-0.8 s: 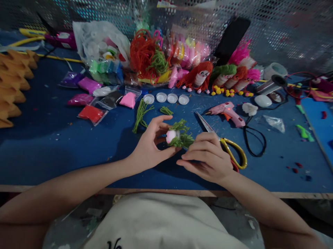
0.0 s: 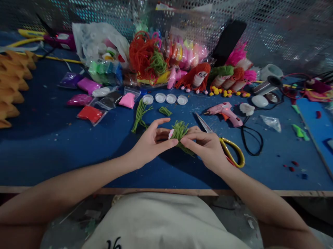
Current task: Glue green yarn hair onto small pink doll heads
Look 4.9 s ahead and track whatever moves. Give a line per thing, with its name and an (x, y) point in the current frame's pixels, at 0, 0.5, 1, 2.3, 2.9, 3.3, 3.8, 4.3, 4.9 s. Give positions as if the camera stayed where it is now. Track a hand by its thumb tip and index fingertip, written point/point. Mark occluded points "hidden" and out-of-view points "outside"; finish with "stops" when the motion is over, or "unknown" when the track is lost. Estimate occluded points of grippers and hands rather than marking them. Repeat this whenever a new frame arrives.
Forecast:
small pink-faced doll with green yarn hair: (177, 133) (175, 133) (174, 133) (180, 155) (176, 139) (175, 128) (182, 140) (178, 137) (180, 132)
left hand: (178, 141)/(171, 121) (179, 144)/(171, 120) (180, 146)/(175, 126) (179, 142)/(176, 145) (173, 135)/(175, 128) (171, 129)/(171, 126) (166, 128)/(173, 117) (173, 129)/(180, 122) (170, 128)/(176, 123)
right hand: (181, 139)/(181, 144) (181, 139)/(182, 146) (179, 140)/(180, 143) (186, 140)/(183, 146) (208, 142)/(179, 124) (191, 126)/(186, 127) (188, 134)/(182, 133) (186, 135)/(182, 133) (185, 130)/(182, 128)

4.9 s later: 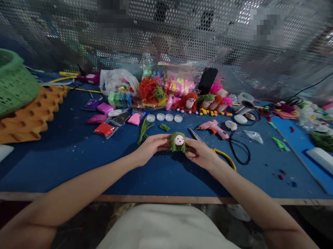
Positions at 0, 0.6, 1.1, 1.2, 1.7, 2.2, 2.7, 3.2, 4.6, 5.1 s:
small pink-faced doll with green yarn hair: (178, 142) (177, 143) (170, 143) (170, 142) (173, 143) stops
bundle of long green yarn strands: (144, 129) (144, 129) (144, 129) (144, 129) (144, 129) (147, 134) (149, 131) stops
left hand: (170, 139)/(175, 136) (177, 148)/(174, 138) (171, 147)/(172, 137) (171, 147)/(171, 136) (149, 124)/(149, 124) (146, 124)/(146, 126) (145, 114)/(145, 120) (157, 120)/(153, 121) (186, 129)/(182, 132) (191, 128)/(186, 129)
right hand: (182, 140)/(180, 139) (178, 145)/(177, 150) (184, 137)/(186, 143) (184, 136)/(186, 143) (186, 138)/(187, 142) (184, 140)/(186, 143) (186, 136)/(184, 145) (157, 130)/(162, 133) (193, 124)/(192, 125) (183, 137)/(182, 137)

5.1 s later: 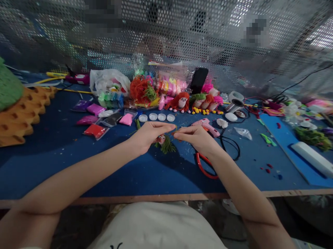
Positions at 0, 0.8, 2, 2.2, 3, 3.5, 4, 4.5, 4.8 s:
single green yarn strand: (176, 129) (177, 131) (173, 137) (173, 138) (171, 142) stops
left hand: (180, 127)/(176, 129) (177, 134)/(171, 144) (172, 145)/(169, 151) (172, 146)/(170, 149) (170, 144)/(168, 152) (170, 145)/(170, 150) (169, 147)/(171, 146) (170, 146)/(170, 142) (168, 144)/(168, 147)
right hand: (173, 136)/(173, 136) (172, 138)/(172, 141) (170, 139)/(172, 143) (170, 139)/(173, 141) (171, 138)/(173, 141) (171, 139)/(173, 141) stops

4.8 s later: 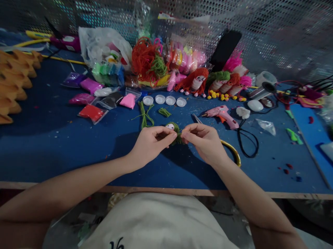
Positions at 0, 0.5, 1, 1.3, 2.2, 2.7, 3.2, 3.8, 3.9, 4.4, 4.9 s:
pink hot glue gun: (221, 113) (221, 113) (221, 113) (221, 113) (221, 113) (221, 113) (221, 113) (221, 110) (226, 107) (234, 104) (212, 116)
left hand: (176, 135)/(177, 138) (175, 139)/(173, 144) (176, 139)/(173, 145) (176, 140)/(173, 146) (175, 132)/(174, 136) (173, 131)/(173, 133) (175, 136)/(176, 138) (174, 137)/(176, 141) (174, 138)/(176, 141) (174, 137)/(177, 140) (174, 136)/(177, 138)
right hand: (181, 133)/(183, 133) (180, 142)/(174, 135) (179, 144)/(174, 138) (179, 144)/(174, 139) (178, 136)/(179, 131) (175, 138)/(173, 126) (183, 135)/(181, 118) (220, 116)/(227, 113) (225, 113)/(233, 108) (219, 113)/(232, 107) (204, 122)/(209, 112)

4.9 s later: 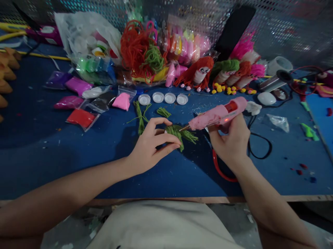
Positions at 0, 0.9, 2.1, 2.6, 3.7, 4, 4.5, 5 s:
pink hot glue gun: (219, 116) (216, 116) (237, 98) (232, 108) stops
single green yarn strand: (181, 147) (181, 146) (180, 143) (183, 146) (205, 182) (184, 160) (180, 151) (182, 149)
left hand: (176, 143)/(179, 145) (175, 142)/(179, 144) (174, 139)/(177, 140) (178, 142)/(178, 144) (174, 141)/(173, 127) (176, 140)/(178, 127) (171, 133)/(172, 120) (177, 136)/(174, 126)
right hand: (209, 123)/(215, 111) (212, 122)/(212, 116) (227, 110)/(238, 104) (191, 139)/(189, 140) (205, 167)/(205, 169) (191, 158)/(190, 162) (190, 150)/(190, 153) (189, 147)/(187, 149)

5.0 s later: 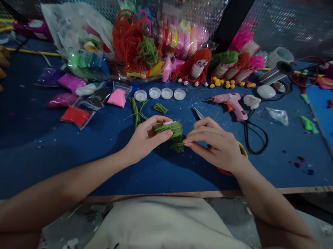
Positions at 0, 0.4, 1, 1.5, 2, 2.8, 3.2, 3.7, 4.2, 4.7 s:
single green yarn strand: (178, 145) (178, 144) (178, 142) (177, 141) (176, 143) (183, 140) hidden hidden hidden hidden
left hand: (173, 131)/(171, 122) (176, 133)/(176, 121) (173, 132)/(175, 115) (173, 133)/(175, 114) (173, 133)/(176, 115) (175, 132)/(175, 120) (172, 132)/(169, 120) (172, 133)/(168, 122) (174, 135)/(169, 123) (170, 132)/(170, 119)
right hand: (186, 143)/(183, 145) (186, 143)/(183, 145) (186, 141)/(183, 142) (186, 138)/(183, 138) (186, 138)/(182, 138) (194, 133)/(187, 134) (180, 142)/(190, 134) (188, 138)/(183, 135) (188, 138)/(181, 135) (190, 137)/(189, 137)

